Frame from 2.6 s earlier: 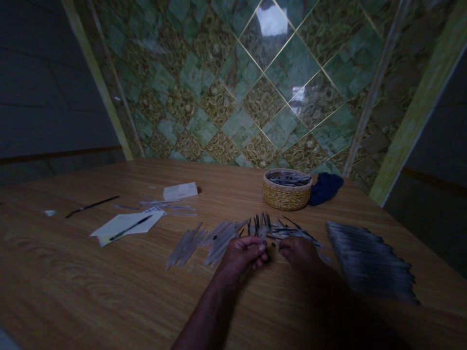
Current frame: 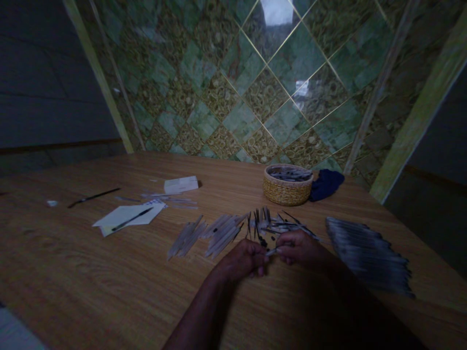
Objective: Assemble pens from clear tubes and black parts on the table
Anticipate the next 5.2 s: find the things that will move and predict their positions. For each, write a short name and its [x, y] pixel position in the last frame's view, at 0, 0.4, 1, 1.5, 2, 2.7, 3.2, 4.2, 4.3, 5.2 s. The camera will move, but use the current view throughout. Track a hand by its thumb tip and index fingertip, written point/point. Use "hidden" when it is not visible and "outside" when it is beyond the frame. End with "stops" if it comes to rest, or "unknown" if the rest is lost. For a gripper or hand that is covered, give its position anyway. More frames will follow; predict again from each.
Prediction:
clear pen tube: [269, 253] [267, 253] [267, 252] [268, 252] [268, 251] [268, 246] [270, 247] [270, 241] [270, 241] [325, 236]
left hand: [273, 259]/[268, 271] [271, 258]/[266, 271] [272, 258]/[264, 266] [273, 257]/[264, 265] [271, 257]/[263, 265] [268, 255]/[267, 258] [263, 251]/[265, 257] [260, 244]/[262, 253] [259, 243]/[260, 255] [269, 245]/[261, 252]
right hand: [277, 251]/[279, 254] [276, 253]/[275, 252] [273, 247]/[278, 253] [273, 247]/[276, 248] [271, 246]/[275, 250] [273, 238]/[277, 248] [277, 237]/[280, 246] [285, 230]/[288, 239] [285, 230]/[287, 238] [270, 248]/[263, 248]

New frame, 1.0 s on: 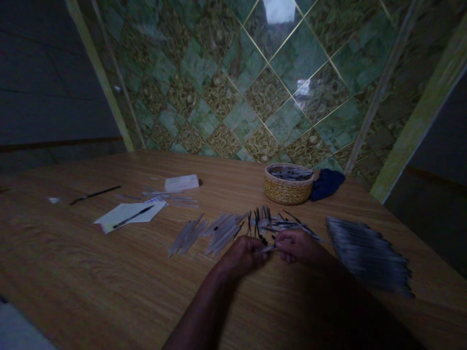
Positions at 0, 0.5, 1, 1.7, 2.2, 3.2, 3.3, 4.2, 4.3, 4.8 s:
clear pen tube: [268, 250] [268, 250] [268, 249] [268, 245] [271, 245] [271, 239] [271, 240] [326, 235] [328, 235] [356, 233]
left hand: [272, 256]/[264, 264] [273, 256]/[265, 263] [271, 255]/[263, 263] [268, 253]/[267, 256] [263, 250]/[265, 255] [261, 242]/[262, 251] [260, 242]/[260, 253] [269, 243]/[262, 250] [271, 243]/[263, 250] [272, 243]/[267, 252]
right hand: [274, 245]/[278, 251] [273, 246]/[277, 247] [272, 244]/[276, 248] [273, 236]/[277, 247] [277, 235]/[280, 245] [285, 229]/[288, 238] [285, 228]/[288, 237] [271, 246]/[264, 246] [273, 247]/[266, 247] [362, 236]/[361, 243]

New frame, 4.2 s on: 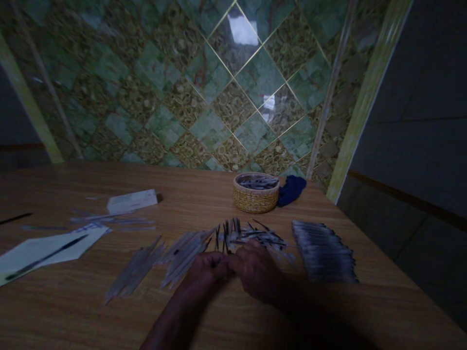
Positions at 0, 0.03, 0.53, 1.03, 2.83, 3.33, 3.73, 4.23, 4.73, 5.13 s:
clear pen tube: [291, 244] [293, 244] [316, 237] [315, 240] hidden hidden hidden hidden hidden hidden
clear pen tube: hidden hidden hidden hidden hidden hidden [199, 257] [207, 254] [221, 253] [224, 255]
left hand: [236, 265]/[228, 274] [237, 265]/[230, 274] [239, 263]/[236, 274] [233, 258]/[228, 268] [187, 272]/[187, 273] [197, 266]/[196, 270] [203, 259]/[199, 260] [210, 260]/[207, 260] [218, 265]/[218, 268] [223, 265]/[221, 271]
right hand: [238, 268]/[231, 268] [240, 268]/[234, 269] [321, 239]/[321, 247] [327, 244]/[323, 249] unknown

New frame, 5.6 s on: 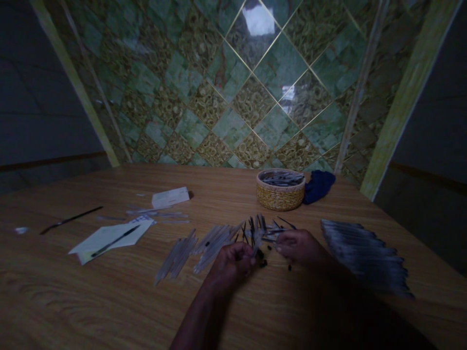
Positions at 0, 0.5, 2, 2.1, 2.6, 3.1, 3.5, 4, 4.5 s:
clear pen tube: [255, 249] [251, 256] [263, 275] [262, 276] [263, 277] [262, 278] [262, 276] [264, 276] [268, 274]
small black pen tip: hidden hidden [277, 242] [277, 243] [275, 247] [276, 249] [276, 250] [280, 258] hidden
left hand: [259, 261]/[253, 261] [258, 256]/[252, 255] [271, 273]/[267, 281] [272, 274]/[268, 282] [272, 276]/[271, 285] [273, 274]/[270, 285] [270, 275]/[268, 283] [270, 281]/[267, 287] [269, 286]/[266, 292]
right hand: [277, 251]/[277, 250] [295, 266]/[288, 268] [278, 241]/[278, 241] [277, 241]/[278, 241] [276, 245]/[276, 244] [277, 246]/[277, 246] [276, 251]/[276, 248] [279, 261]/[280, 258] [277, 254]/[285, 269]

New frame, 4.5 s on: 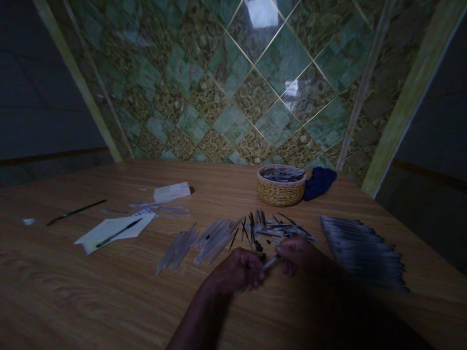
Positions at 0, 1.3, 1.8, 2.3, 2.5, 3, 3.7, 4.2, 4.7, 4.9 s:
clear pen tube: [266, 266] [267, 264] [267, 264] [267, 263] [268, 263] [270, 257] [270, 258] [272, 260] [252, 248] [247, 242]
left hand: [267, 278]/[263, 283] [269, 276]/[262, 280] [270, 276]/[263, 279] [271, 275]/[256, 278] [270, 273]/[258, 276] [260, 265]/[263, 267] [257, 268]/[260, 276] [266, 271]/[259, 277] [263, 249]/[253, 257] [254, 240]/[247, 246]
right hand: [275, 247]/[282, 262] [274, 248]/[281, 259] [275, 245]/[280, 258] [275, 249]/[278, 255] [274, 250]/[279, 258] [276, 246]/[281, 255] [280, 241]/[285, 249] [280, 240]/[285, 249] [286, 228]/[288, 238] [289, 229]/[292, 234]

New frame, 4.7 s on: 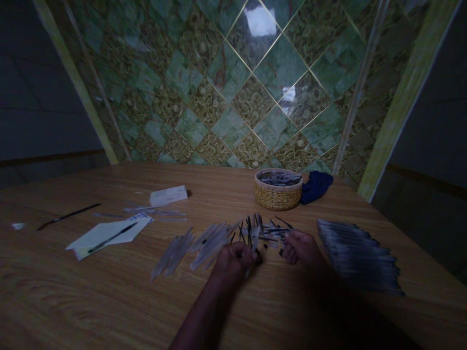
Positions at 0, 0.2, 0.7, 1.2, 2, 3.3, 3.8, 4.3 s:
clear pen tube: [249, 253] [244, 247] [242, 244] [245, 245] [238, 244] [239, 253] [237, 253] [237, 247]
left hand: [260, 254]/[250, 262] [251, 245]/[245, 251] [248, 243]/[243, 250] [251, 244]/[245, 250] [244, 245]/[239, 249] [245, 253]/[239, 259] [242, 250]/[238, 257] [244, 248]/[237, 253]
right hand: [283, 233]/[285, 243] [286, 233]/[289, 239] [290, 245]/[285, 242] [288, 243]/[285, 245] [290, 247]/[286, 249] [289, 258]/[287, 257] [289, 257]/[283, 253] [283, 254]/[278, 257]

